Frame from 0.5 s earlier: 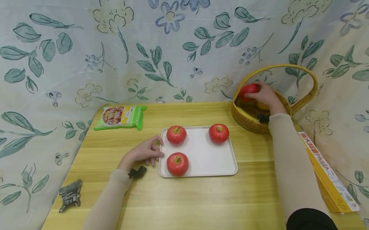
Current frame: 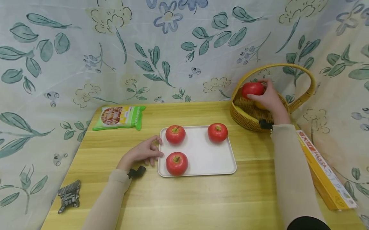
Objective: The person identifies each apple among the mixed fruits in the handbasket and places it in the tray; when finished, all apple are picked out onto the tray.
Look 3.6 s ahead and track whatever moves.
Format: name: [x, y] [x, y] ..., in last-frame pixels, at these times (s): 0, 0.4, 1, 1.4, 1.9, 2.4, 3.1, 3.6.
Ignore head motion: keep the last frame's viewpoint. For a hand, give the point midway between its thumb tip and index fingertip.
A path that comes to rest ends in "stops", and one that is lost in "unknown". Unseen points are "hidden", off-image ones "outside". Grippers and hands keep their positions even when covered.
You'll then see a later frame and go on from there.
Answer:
red apple: [252, 91] [251, 95] [243, 105] [236, 117] [216, 146] [218, 151] [221, 157] [222, 158]
right hand: [257, 86] [256, 92] [249, 103] [242, 117] [225, 145] [225, 152] [227, 158] [228, 158]

